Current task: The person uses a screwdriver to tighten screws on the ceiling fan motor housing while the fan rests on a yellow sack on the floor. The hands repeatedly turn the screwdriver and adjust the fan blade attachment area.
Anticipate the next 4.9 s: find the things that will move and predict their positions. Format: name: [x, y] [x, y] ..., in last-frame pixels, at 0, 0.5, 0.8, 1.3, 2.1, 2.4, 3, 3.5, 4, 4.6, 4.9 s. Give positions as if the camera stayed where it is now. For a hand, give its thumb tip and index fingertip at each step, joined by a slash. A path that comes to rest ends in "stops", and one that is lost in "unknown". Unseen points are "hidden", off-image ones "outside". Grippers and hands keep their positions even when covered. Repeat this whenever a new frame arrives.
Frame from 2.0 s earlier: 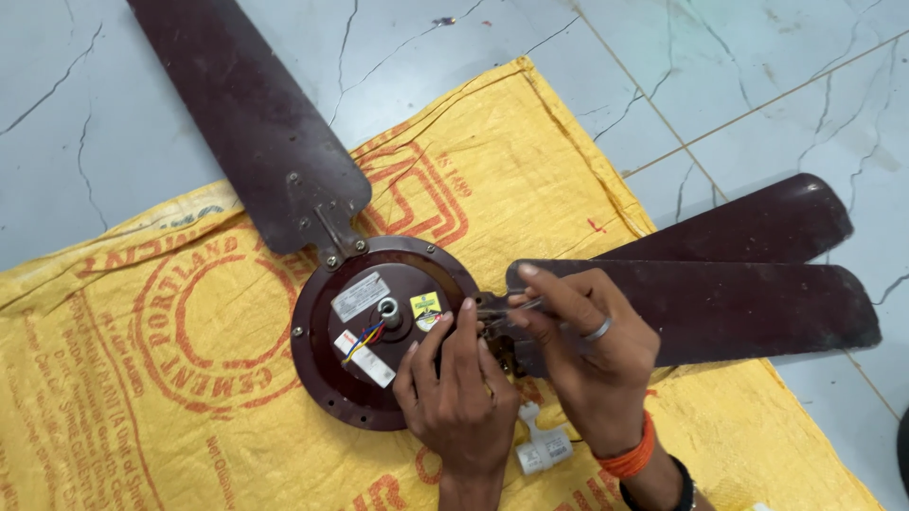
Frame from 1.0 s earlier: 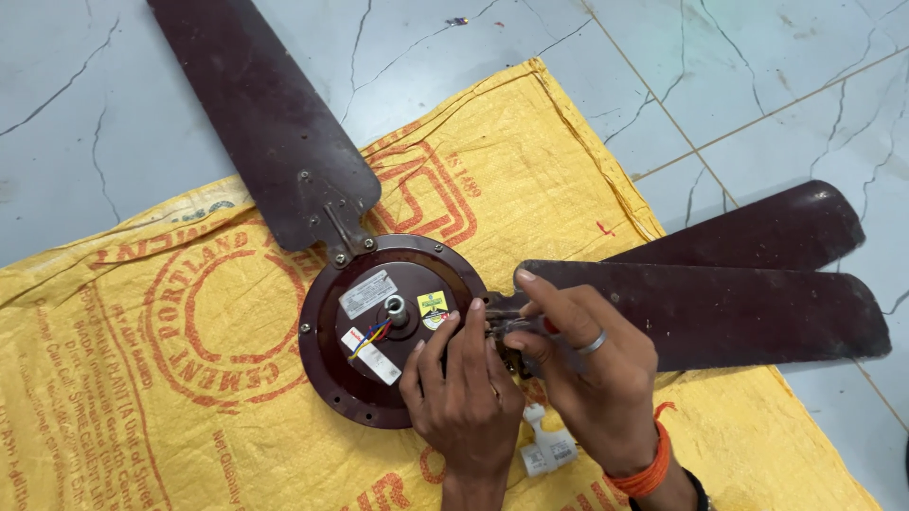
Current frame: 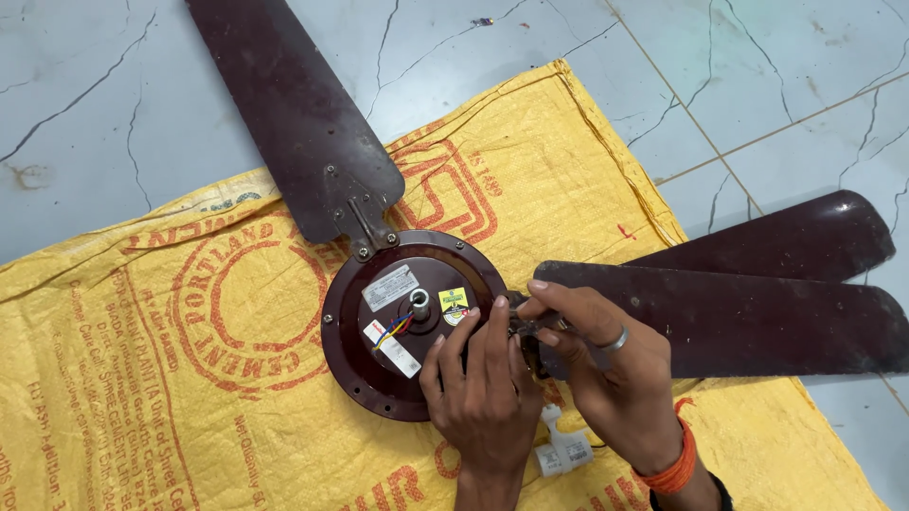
clear screwdriver with red cap: [548, 322] [553, 330] [549, 320] [552, 314] [549, 318] [552, 305] [557, 304] [550, 315] [555, 315] [561, 308] [560, 309]
right hand: [548, 332]/[535, 282] [549, 336]/[549, 293] [552, 328]/[548, 284] [566, 319]/[558, 272] [531, 326]/[564, 290] [543, 314]/[554, 261] [539, 313]/[569, 259] [550, 326]/[540, 279] [544, 323]/[548, 269] [555, 316]/[565, 253] [551, 316]/[566, 253]

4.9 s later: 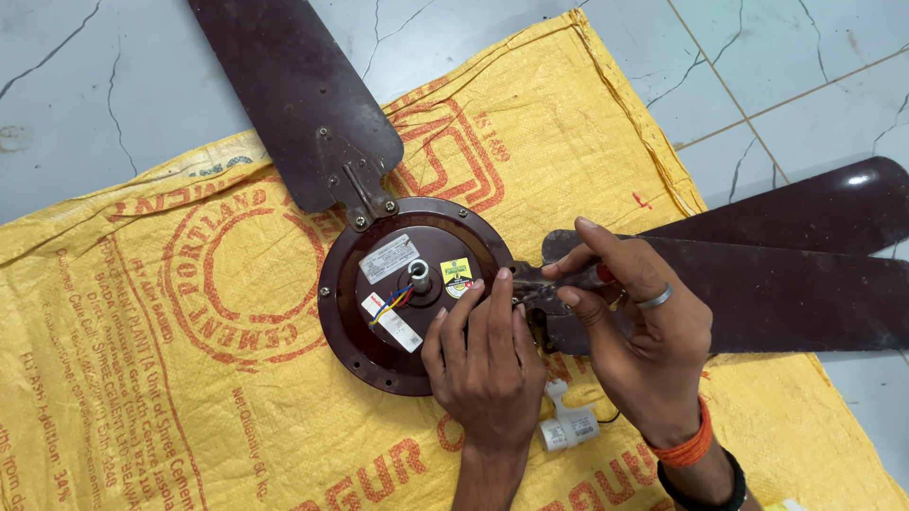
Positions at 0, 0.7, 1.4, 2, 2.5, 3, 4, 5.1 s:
right hand: [562, 290]/[581, 222] [555, 293]/[579, 230] [553, 290]/[578, 239] [544, 294]/[567, 237] [545, 288]/[573, 233] [541, 290]/[572, 232] [554, 299]/[554, 245] [577, 286]/[582, 222]

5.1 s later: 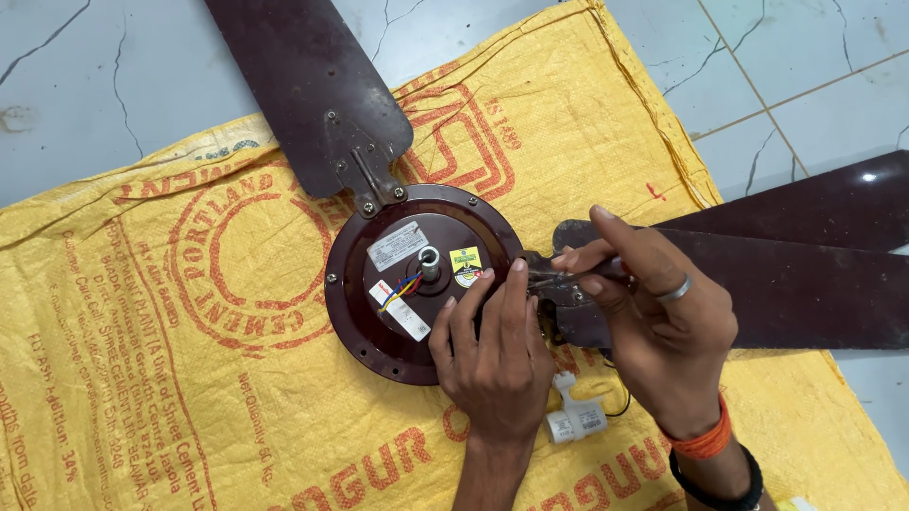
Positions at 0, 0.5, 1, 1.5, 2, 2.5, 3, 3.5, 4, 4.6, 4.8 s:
clear screwdriver with red cap: [587, 273] [581, 279] [585, 276] [579, 275] [577, 274] [586, 269] [625, 271] [552, 296] [543, 293] stops
left hand: [531, 297]/[518, 263] [531, 296]/[515, 262] [532, 296]/[514, 263] [529, 295]/[514, 262] [528, 297]/[516, 262] [528, 298]/[517, 264] [528, 297]/[513, 263] [499, 310]/[508, 277] [496, 304]/[512, 275] [489, 313]/[510, 273] [491, 313]/[510, 273]
right hand: [589, 277]/[597, 212] [573, 280]/[576, 237] [572, 279]/[589, 234] [582, 273]/[580, 230] [580, 287]/[574, 230] [558, 283]/[587, 224] [596, 271]/[664, 207] [541, 306]/[532, 278] [539, 297]/[530, 275] [548, 308]/[529, 280] [548, 304]/[529, 277]

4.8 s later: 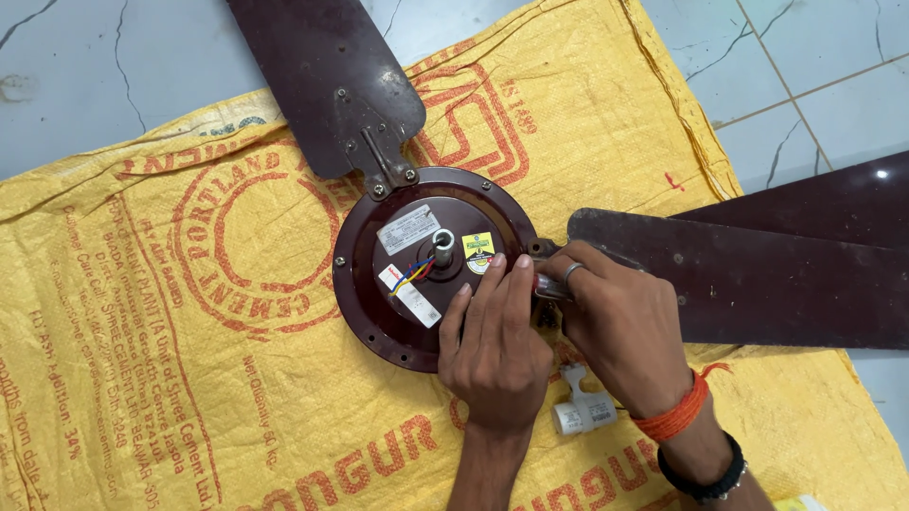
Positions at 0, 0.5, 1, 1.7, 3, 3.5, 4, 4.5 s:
clear screwdriver with red cap: [554, 288] [549, 289] [548, 287] [578, 250] [599, 253] stops
left hand: [502, 301]/[524, 260] [503, 297]/[523, 259] [506, 295]/[523, 258] [511, 295]/[525, 256] [526, 285]/[527, 252] [535, 284]/[529, 253] stops
right hand: [560, 293]/[542, 265] [563, 295]/[541, 265] [554, 293]/[544, 261] [583, 266]/[573, 228] [576, 268]/[584, 241] [572, 267]/[630, 182] [573, 262]/[635, 184] [569, 263]/[622, 196]

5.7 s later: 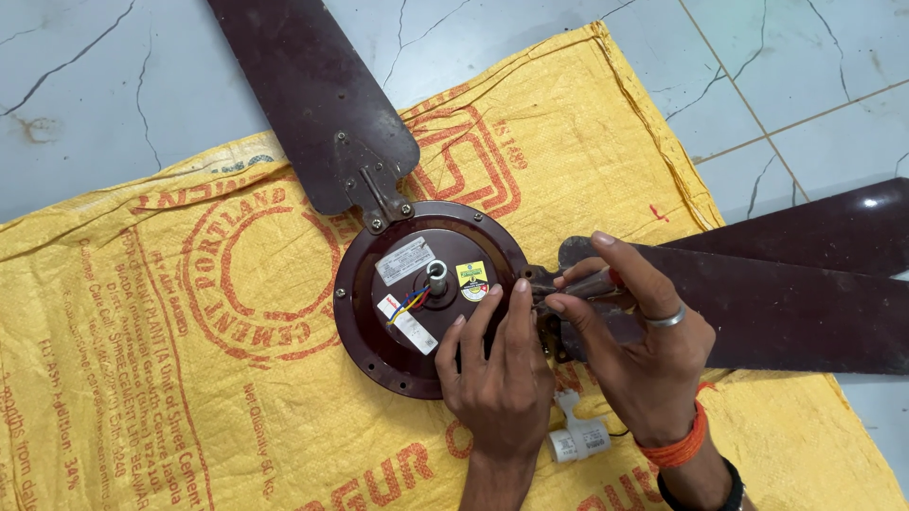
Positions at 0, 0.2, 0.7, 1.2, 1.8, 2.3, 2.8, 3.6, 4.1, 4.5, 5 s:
clear screwdriver with red cap: [585, 287] [586, 289] [617, 288] [601, 284] [598, 291] [596, 287] [602, 284] [593, 281] [581, 293] [584, 281] [593, 285]
right hand: [555, 298]/[601, 232] [561, 304]/[593, 241] [584, 288]/[641, 235] [569, 289]/[614, 230] [567, 293]/[606, 235] [561, 297]/[609, 239] [563, 294]/[620, 237] [564, 291]/[608, 229] [550, 306]/[600, 256] [554, 296]/[598, 238] [560, 294]/[605, 251]

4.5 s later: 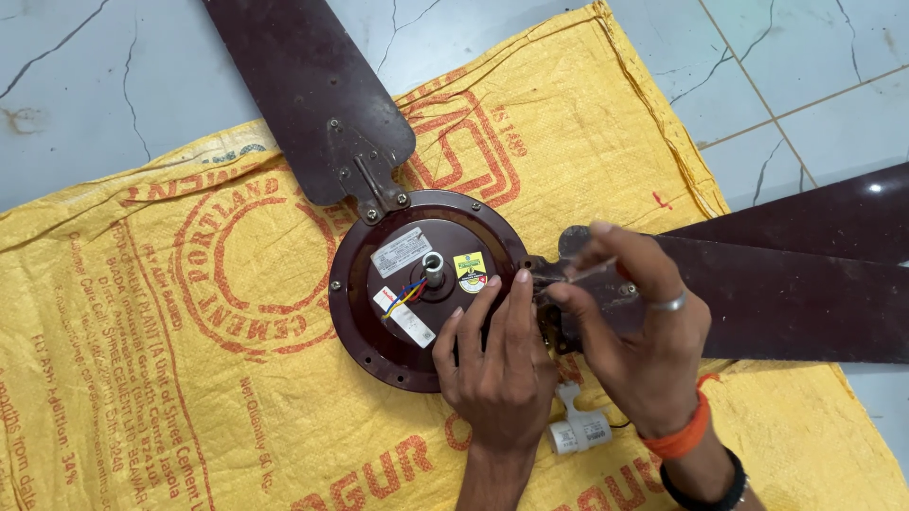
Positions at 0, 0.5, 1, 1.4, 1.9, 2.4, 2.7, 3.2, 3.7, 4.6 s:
clear screwdriver with red cap: [585, 273] [595, 276] [604, 274] [606, 248] [627, 239] [629, 243] [631, 246] [628, 251] [629, 253] [616, 249]
left hand: [529, 308]/[520, 273] [534, 305]/[520, 276] [542, 306]/[532, 277] [551, 310]/[543, 284] [540, 312]/[548, 286] [539, 315]/[551, 288] [540, 319]/[551, 287] stops
right hand: [554, 287]/[600, 228] [560, 285]/[608, 241] [566, 279]/[623, 218] [569, 279]/[570, 242] [589, 267]/[588, 236] [587, 269]/[592, 239] [585, 273]/[593, 241] [583, 278]/[589, 241] [580, 280]/[588, 242] [571, 288]/[570, 251]

